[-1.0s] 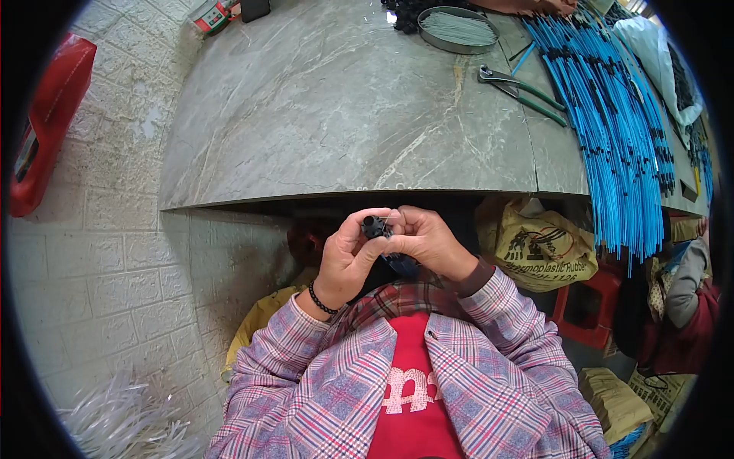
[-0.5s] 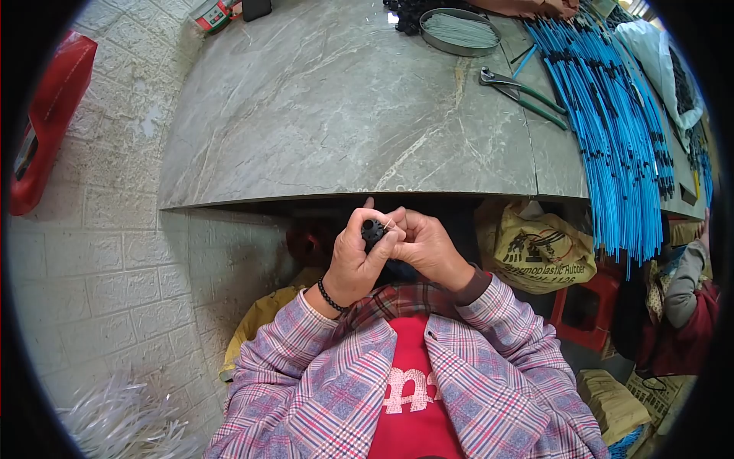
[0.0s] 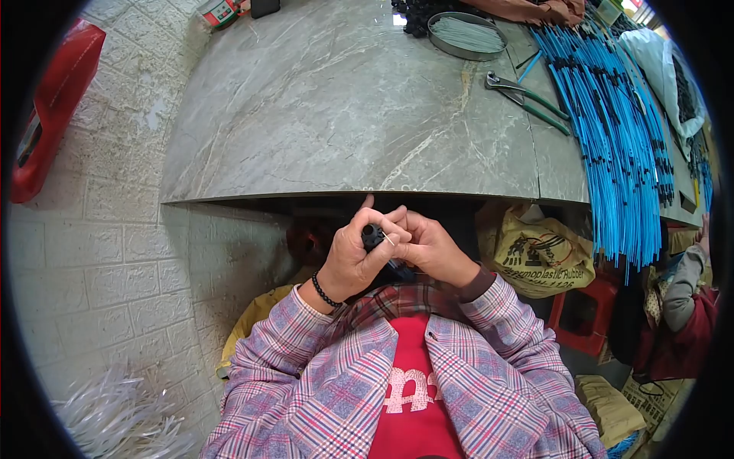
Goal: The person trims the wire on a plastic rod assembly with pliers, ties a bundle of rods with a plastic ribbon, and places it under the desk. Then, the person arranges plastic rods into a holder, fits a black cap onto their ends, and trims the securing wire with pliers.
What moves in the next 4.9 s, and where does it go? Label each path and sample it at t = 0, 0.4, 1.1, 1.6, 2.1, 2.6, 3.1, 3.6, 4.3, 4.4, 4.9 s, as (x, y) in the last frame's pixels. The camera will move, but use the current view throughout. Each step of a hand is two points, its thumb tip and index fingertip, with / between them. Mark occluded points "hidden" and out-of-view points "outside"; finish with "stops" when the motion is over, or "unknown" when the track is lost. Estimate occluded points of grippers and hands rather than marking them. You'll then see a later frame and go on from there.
blue rod bundle with black cap and wire: (375, 239) (378, 235) (397, 240) (407, 239) (412, 257) (393, 239) (382, 242) (381, 244) (376, 241) (376, 240) (381, 255)
green-handled pliers: (523, 96) (523, 96) (523, 96) (523, 96) (523, 96) (530, 161) (435, 228) (431, 228) (414, 237) (411, 240) (430, 274)
left hand: (396, 236)/(391, 229) (398, 230)/(394, 212) (369, 217)/(413, 181) (376, 218)/(409, 207) (382, 235)/(415, 239) (364, 203)/(402, 218) (366, 192)/(414, 188) (365, 188)/(419, 188) (361, 188)/(414, 209) (361, 188)/(415, 208) (378, 213)/(425, 225)
right hand: (384, 244)/(387, 239) (390, 246)/(394, 229) (415, 235)/(422, 218) (428, 218)/(434, 216) (513, 126)/(520, 111) (518, 191)/(535, 189) (452, 257)/(447, 232) (463, 256)/(442, 227) (412, 263)/(415, 241) (409, 264)/(411, 240) (434, 282)/(438, 264)

